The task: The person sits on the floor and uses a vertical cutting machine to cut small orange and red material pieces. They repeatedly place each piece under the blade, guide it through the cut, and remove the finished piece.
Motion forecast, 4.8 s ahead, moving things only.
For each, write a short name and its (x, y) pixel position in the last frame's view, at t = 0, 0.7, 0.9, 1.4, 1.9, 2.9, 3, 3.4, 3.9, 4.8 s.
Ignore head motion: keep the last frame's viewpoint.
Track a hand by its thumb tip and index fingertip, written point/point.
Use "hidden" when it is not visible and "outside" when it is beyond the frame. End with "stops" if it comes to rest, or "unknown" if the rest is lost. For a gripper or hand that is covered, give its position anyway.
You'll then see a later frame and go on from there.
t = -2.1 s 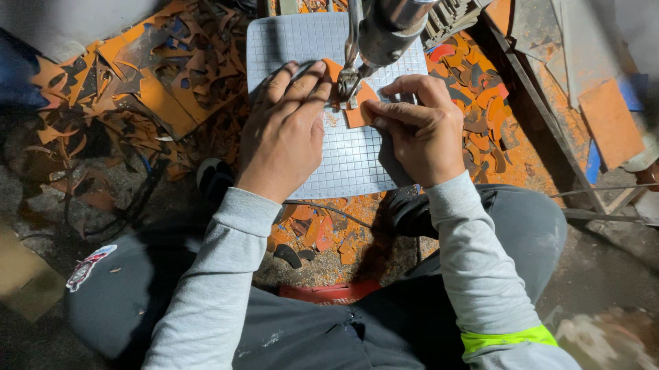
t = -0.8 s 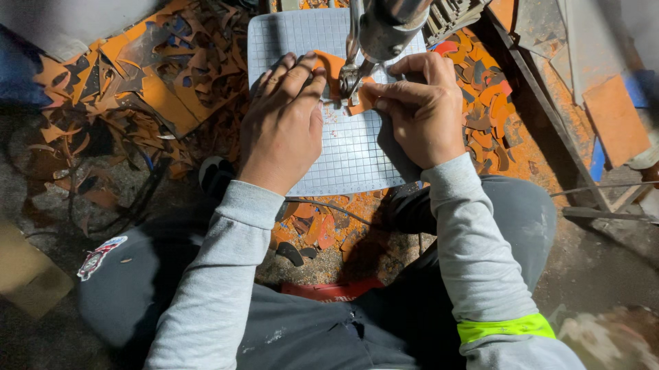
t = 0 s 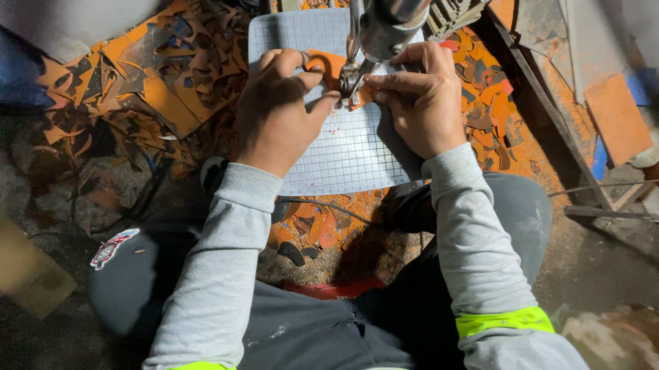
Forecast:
curved orange leather piece: (334, 68) (332, 64) (332, 63) (332, 60) (331, 53) hidden hidden hidden hidden hidden
curved red leather piece: hidden hidden hidden hidden hidden hidden hidden hidden (332, 252) (362, 133)
left hand: (336, 99)/(316, 82) (335, 90)/(314, 82) (335, 89)/(315, 82) (335, 86)/(313, 83) (328, 78)/(319, 68) (309, 221)/(297, 229) (312, 216)/(296, 225) (317, 222)/(306, 229) (326, 234)/(318, 235) (341, 171)/(342, 148)
right hand: (380, 97)/(374, 75) (377, 92)/(374, 70) (377, 91)/(373, 68) (374, 91)/(374, 65) (379, 75)/(375, 64) (392, 150)/(393, 140) (358, 195)/(357, 182) (304, 235)/(312, 235) (318, 238)/(317, 231) (367, 157)/(385, 121)

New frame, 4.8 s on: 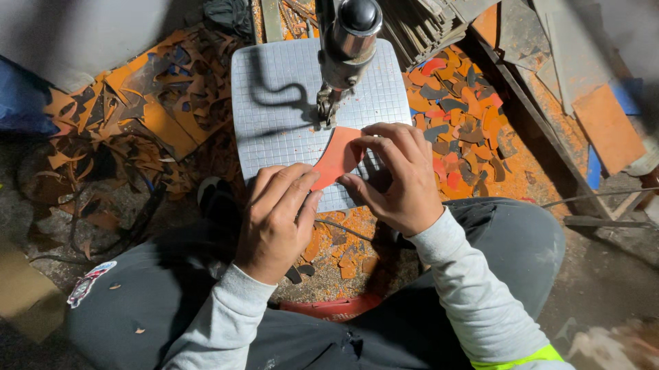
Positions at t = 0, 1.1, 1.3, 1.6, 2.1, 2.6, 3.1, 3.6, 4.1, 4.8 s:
curved red leather piece: (336, 157) (328, 154) (328, 154) (328, 153) (330, 151) (331, 147) (331, 145) (332, 144) (332, 139) (333, 137)
left hand: (316, 195)/(315, 173) (315, 189)/(314, 175) (317, 190)/(314, 175) (317, 189)/(314, 175) (311, 189)/(312, 177) (315, 184)/(314, 173) (318, 185)/(316, 174) (320, 182)/(319, 172) (326, 180)/(322, 170) (328, 176)/(323, 168)
right hand: (342, 180)/(358, 144) (341, 171)/(348, 135) (342, 168)/(348, 134) (345, 165)/(348, 131) (344, 160)/(353, 128) (344, 161)/(355, 132) (332, 175)/(353, 135) (333, 171)/(352, 133) (337, 165)/(351, 128) (339, 161)/(353, 127)

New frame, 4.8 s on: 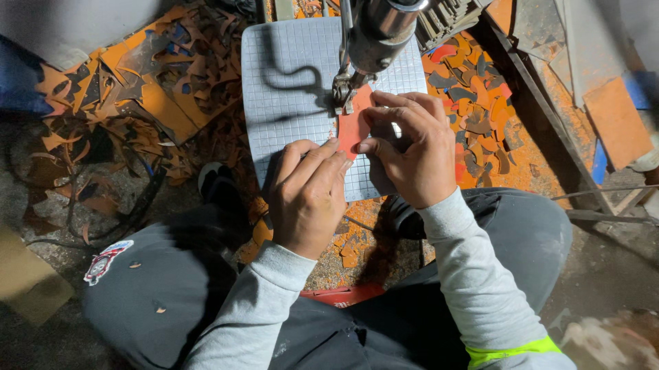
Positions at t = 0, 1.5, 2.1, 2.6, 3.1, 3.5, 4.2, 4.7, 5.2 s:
curved red leather piece: (352, 122) (354, 114) (354, 111) (355, 105) (356, 101) (357, 98) (333, 79) (330, 73) (328, 72)
left hand: (346, 162)/(342, 154) (312, 105)/(319, 44) (302, 104)/(317, 66) (301, 108)/(322, 73) (302, 107)/(325, 78) (301, 108)/(321, 89) (304, 109)/(318, 86) (304, 113)/(315, 88) (303, 114)/(313, 87)
right hand: (357, 147)/(373, 113) (350, 156)/(364, 119) (353, 150)/(365, 115) (354, 145)/(364, 114) (356, 137)/(364, 112) (358, 133)/(365, 109) (365, 127)/(368, 100) (364, 119)/(371, 95) (361, 112)/(369, 92)

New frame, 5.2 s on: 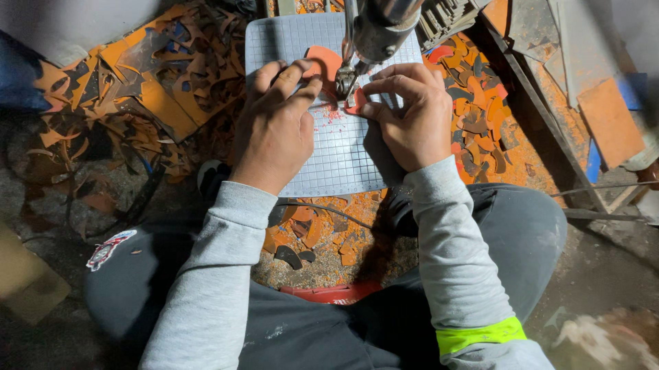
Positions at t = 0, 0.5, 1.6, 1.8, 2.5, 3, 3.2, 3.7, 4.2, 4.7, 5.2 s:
curved red leather piece: (328, 68) (328, 65) (319, 51) (314, 50) (437, 115) hidden hidden hidden hidden hidden hidden
tapered orange leather piece: hidden hidden hidden hidden hidden hidden hidden hidden (328, 266) (365, 163) (355, 143)
left hand: (303, 109)/(313, 83) (304, 109)/(312, 83) (303, 103)/(310, 76) (307, 126)/(305, 113) (377, 224)/(384, 190) (230, 176)/(224, 185) (286, 214)/(272, 224) (310, 227)/(300, 229) (298, 240)/(304, 245) (347, 184)/(341, 153) (341, 182)/(339, 154)
right hand: (361, 108)/(368, 87) (361, 105)/(368, 82) (363, 75)/(373, 45) (363, 79)/(362, 63) (445, 125)/(441, 124) (336, 194)/(337, 194) (304, 241)/(306, 234) (306, 222)/(316, 214) (347, 255)/(336, 247) (383, 176)/(385, 168) (378, 164)/(388, 129)

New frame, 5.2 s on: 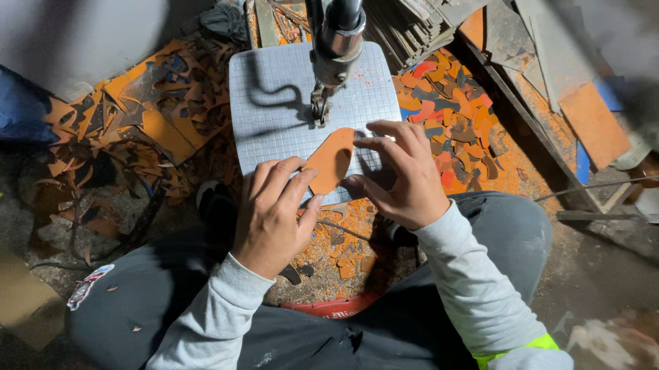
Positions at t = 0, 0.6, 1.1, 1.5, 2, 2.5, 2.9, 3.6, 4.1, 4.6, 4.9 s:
tapered orange leather piece: (328, 161) (321, 157) (320, 154) (320, 153) (321, 153) (320, 151) (320, 151) (321, 149) (320, 146) (322, 143) (324, 142)
left hand: (318, 200)/(313, 173) (308, 195)/(302, 167) (308, 193)/(302, 166) (308, 192)/(302, 167) (307, 189)/(302, 169) (309, 188)/(302, 171) (313, 186)/(305, 171) (317, 183)/(309, 169) (323, 180)/(313, 169) (305, 189)/(314, 163) (300, 187)/(311, 161)
right hand: (354, 180)/(360, 146) (338, 174)/(347, 140) (336, 173)/(344, 137) (339, 169)/(346, 138) (346, 170)/(343, 136) (350, 164)/(341, 134) (353, 158)/(340, 131) (357, 156)/(337, 127) (339, 178)/(337, 136) (327, 180)/(336, 135) (331, 176)/(338, 131)

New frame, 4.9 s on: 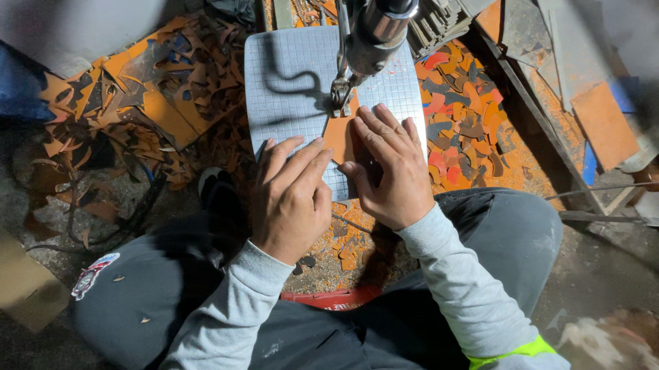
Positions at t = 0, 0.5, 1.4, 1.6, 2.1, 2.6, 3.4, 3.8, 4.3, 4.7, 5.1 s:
tapered orange leather piece: (342, 131) (343, 130) (341, 127) (340, 126) (342, 122) (344, 116) (345, 110) (344, 109) (344, 103) (342, 100) (339, 97)
left hand: (315, 177)/(328, 150) (311, 163)/(323, 139) (325, 138)/(313, 59) (325, 137)/(315, 58) (327, 132)/(304, 57) (329, 127)/(305, 63) (332, 127)/(302, 71) (331, 125)/(301, 70) (327, 116)/(301, 66) (326, 116)/(305, 76) (325, 110)/(303, 72)
right hand: (346, 166)/(357, 119) (356, 164)/(353, 121) (358, 157)/(350, 116) (357, 156)/(350, 116) (362, 150)/(353, 125) (357, 145)/(360, 122) (356, 140)/(358, 121) (358, 138)/(359, 122) (359, 133)/(361, 116) (360, 129)/(359, 113) (356, 125)/(360, 108)

